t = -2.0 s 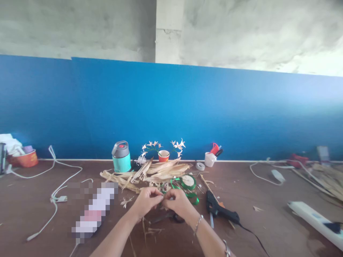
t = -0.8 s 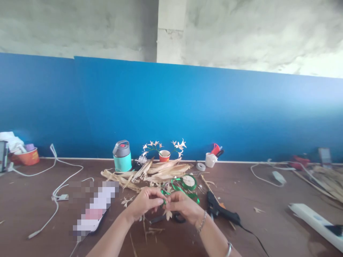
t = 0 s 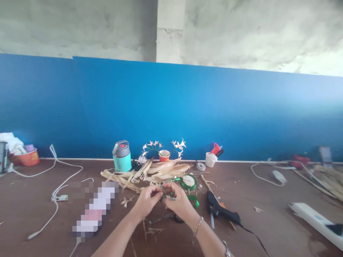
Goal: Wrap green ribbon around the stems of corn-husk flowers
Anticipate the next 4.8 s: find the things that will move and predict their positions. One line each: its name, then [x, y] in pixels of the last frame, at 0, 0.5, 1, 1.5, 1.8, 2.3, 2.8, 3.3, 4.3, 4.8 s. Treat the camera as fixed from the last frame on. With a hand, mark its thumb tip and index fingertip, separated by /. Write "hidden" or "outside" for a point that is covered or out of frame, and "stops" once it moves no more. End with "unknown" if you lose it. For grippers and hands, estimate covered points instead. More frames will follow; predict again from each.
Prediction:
corn-husk flower stem: [163, 194] [164, 193] [165, 193] [165, 205] [165, 206] [164, 196] [163, 195] [163, 195] [164, 194] [166, 194]
green ribbon: [168, 192] [166, 189] [165, 189] [166, 196] [169, 194] [168, 191] [164, 196] [163, 195] [163, 189] [163, 197]
left hand: [163, 193]/[164, 195] [164, 192]/[165, 195] [166, 194]/[165, 194] [164, 204]/[163, 203] [165, 203]/[164, 203] [165, 195]/[162, 200] [164, 194]/[163, 197] [163, 194]/[163, 195] [160, 188]/[158, 193] [163, 191]/[163, 190]
right hand: [165, 200]/[163, 188] [172, 198]/[166, 190] [171, 196]/[166, 190] [165, 209]/[164, 195] [166, 209]/[164, 195] [167, 202]/[164, 193] [167, 196]/[164, 197] [165, 196]/[164, 195] [169, 189]/[166, 192] [166, 192]/[164, 188]

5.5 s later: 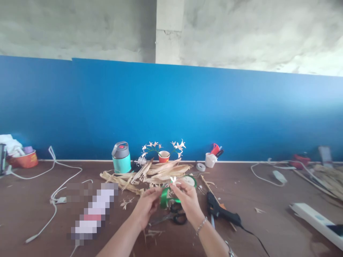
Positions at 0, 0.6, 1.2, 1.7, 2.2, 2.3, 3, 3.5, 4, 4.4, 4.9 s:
corn-husk flower stem: [171, 185] [168, 188] [166, 190] [165, 195] stops
green ribbon: [164, 198] [163, 195] [167, 204] [166, 202] [163, 197] [163, 197] [165, 202] [166, 208] [167, 208] [166, 211] [168, 212]
left hand: [164, 189]/[162, 194] [167, 192]/[167, 200] [160, 195]/[164, 189] [165, 204]/[166, 200] [169, 206]/[164, 210] [169, 206]/[165, 210] [167, 210]/[163, 212] [166, 211]/[165, 212] [166, 213]/[166, 214] [166, 207]/[164, 210] [168, 207]/[167, 211]
right hand: [171, 185]/[174, 192] [168, 191]/[172, 197] [168, 197]/[172, 202] [167, 198]/[170, 203] [167, 202]/[168, 205] [167, 202]/[169, 204] [166, 204]/[170, 205] [164, 205]/[169, 206] [164, 206]/[169, 207] [163, 201]/[170, 203] [165, 203]/[170, 204]

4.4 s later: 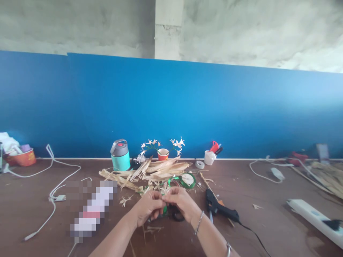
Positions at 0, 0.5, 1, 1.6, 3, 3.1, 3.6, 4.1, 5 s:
corn-husk flower stem: [164, 194] [165, 194] [163, 190] stops
green ribbon: [166, 208] [167, 209] [166, 200] [164, 191] [167, 200] [168, 202] [167, 202] [169, 204] [170, 205]
left hand: [166, 204]/[163, 207] [167, 204]/[166, 208] [164, 193]/[161, 199] [163, 189]/[164, 192] [159, 187]/[162, 189] [158, 188]/[161, 189] [157, 187]/[160, 190] [161, 191]/[164, 193] [161, 192]/[163, 192]
right hand: [162, 198]/[169, 200] [164, 200]/[170, 201] [166, 189]/[168, 193] [165, 191]/[165, 195] [165, 191]/[166, 196] [165, 192]/[167, 197] [164, 193]/[166, 199] [165, 188]/[165, 192] [167, 189]/[166, 193]

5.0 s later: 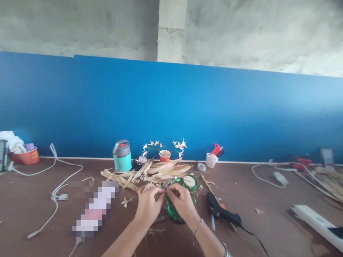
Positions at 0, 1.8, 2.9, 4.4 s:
black hot glue gun: [220, 211] [184, 196] [181, 204] [181, 202]
green ribbon: [171, 208] [168, 196] [170, 199] [170, 199]
right hand: [168, 191]/[167, 195] [181, 198]/[182, 200] [183, 207]/[183, 209] [184, 206]/[184, 208]

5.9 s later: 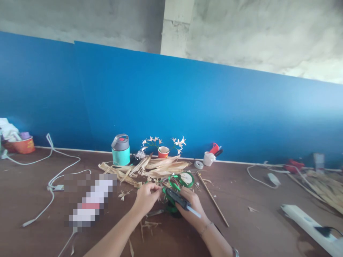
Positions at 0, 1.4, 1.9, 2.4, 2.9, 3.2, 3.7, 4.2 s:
black hot glue gun: [178, 198] [177, 200] [178, 200] [179, 197] [179, 198] [180, 198] [183, 201] [211, 192]
corn-husk flower stem: [162, 189] [161, 189] [161, 189] [162, 189] [161, 189] [161, 189] [157, 184] [158, 183]
left hand: [160, 190]/[161, 193] [160, 190]/[162, 192] [160, 189]/[162, 192] [160, 190]/[162, 192] [160, 190]/[161, 192] [159, 191]/[162, 194] [155, 185]/[157, 187] [156, 185]/[158, 187]
right hand: [179, 202]/[179, 204] [179, 203]/[179, 205] [179, 204]/[179, 205] [180, 201]/[181, 204] [181, 202]/[181, 205] [182, 202]/[181, 204] [182, 201]/[181, 199] [221, 203]/[215, 195]

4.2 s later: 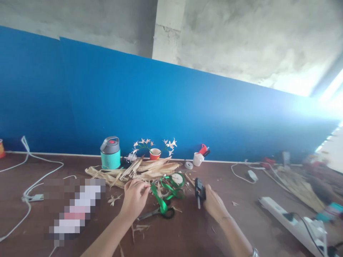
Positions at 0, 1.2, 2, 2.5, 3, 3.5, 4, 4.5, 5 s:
black hot glue gun: [200, 191] [207, 198] stops
corn-husk flower stem: [150, 186] [152, 188] [157, 189] [158, 188] [159, 190] [158, 192] [156, 187] [157, 189] [159, 189]
green ribbon: [160, 200] [157, 191] [162, 193] [163, 192] [163, 197] [162, 203] [158, 195] [160, 196] [162, 199]
left hand: [147, 188]/[150, 190] [150, 189]/[152, 190] [156, 198]/[157, 202] [156, 196]/[158, 202] [158, 198]/[161, 201] [157, 196]/[160, 199] [152, 189]/[154, 192] [154, 190]/[156, 193] [154, 193]/[160, 186]
right hand: [208, 200]/[203, 193] [163, 196]/[161, 196] [166, 188]/[163, 192] [163, 190]/[161, 193] unknown

